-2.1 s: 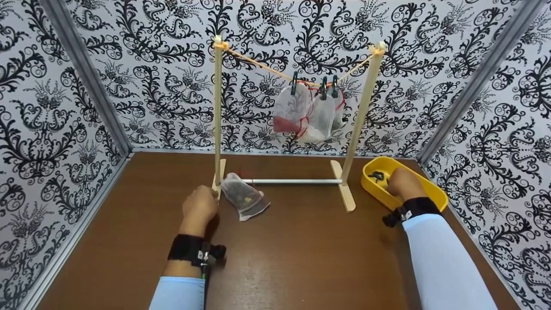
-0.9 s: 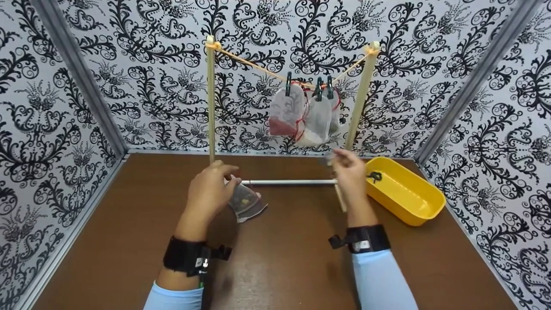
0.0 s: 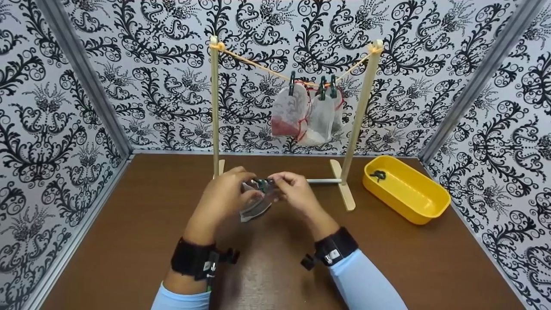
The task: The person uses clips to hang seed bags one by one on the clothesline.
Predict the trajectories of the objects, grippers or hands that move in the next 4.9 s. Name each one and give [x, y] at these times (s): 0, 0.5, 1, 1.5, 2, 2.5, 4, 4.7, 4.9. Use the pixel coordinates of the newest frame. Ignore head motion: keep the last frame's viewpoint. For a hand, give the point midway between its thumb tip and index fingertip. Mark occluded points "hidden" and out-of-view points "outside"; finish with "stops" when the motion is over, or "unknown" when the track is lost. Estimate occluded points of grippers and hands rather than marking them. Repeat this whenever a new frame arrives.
dark green clip: [262, 183] [239, 173] [242, 177] [245, 179] [242, 177] [239, 176] [260, 66] [264, 73] [277, 85]
mesh bag of large dark seeds: [255, 201] [245, 198] [272, 195] [283, 198] [288, 198] [281, 181] [273, 103] [270, 107] [268, 111]
mesh bag of fine dark seeds: [256, 212] [256, 212] [280, 214] [293, 217] [295, 217] [295, 202] stops
left hand: [258, 188] [236, 178] [238, 180] [238, 180] [236, 180] [234, 176] [247, 56] [254, 71] [257, 78]
right hand: [271, 183] [257, 212] [283, 199] [295, 202] [288, 192] [286, 177] [277, 98] [278, 100] [277, 104]

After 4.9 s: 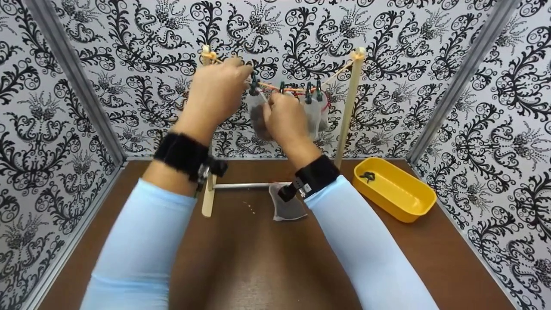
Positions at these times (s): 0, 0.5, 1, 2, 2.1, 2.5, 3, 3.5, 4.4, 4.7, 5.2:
dark green clip: [368, 177] [368, 177] [368, 177] [367, 177] [368, 178] [380, 188] [379, 183] [346, 162] [276, 181] stops
left hand: [247, 84] [237, 149] [215, 198] [209, 207] [208, 207] [209, 208] [213, 204] [251, 179] [268, 181] [272, 186] [270, 186]
right hand: [267, 109] [268, 123] [342, 129] [370, 186] [371, 186] [384, 194] [382, 187] [350, 159] [281, 179] stops

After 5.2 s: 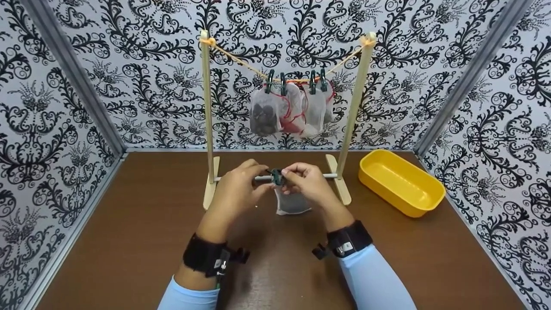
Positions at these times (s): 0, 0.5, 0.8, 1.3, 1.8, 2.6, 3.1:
dark green clip: [276, 177] [267, 180] [267, 180] [266, 180] [269, 177] [298, 76] [329, 63]
mesh bag of fine dark seeds: [292, 200] [289, 196] [289, 198] [292, 189] [321, 169] [355, 111] [343, 94]
left hand: [273, 180] [263, 183] [261, 185] [261, 184] [265, 183] [293, 83] [330, 55]
right hand: [283, 176] [294, 189] [296, 196] [302, 181] [330, 158] [365, 99] [351, 77]

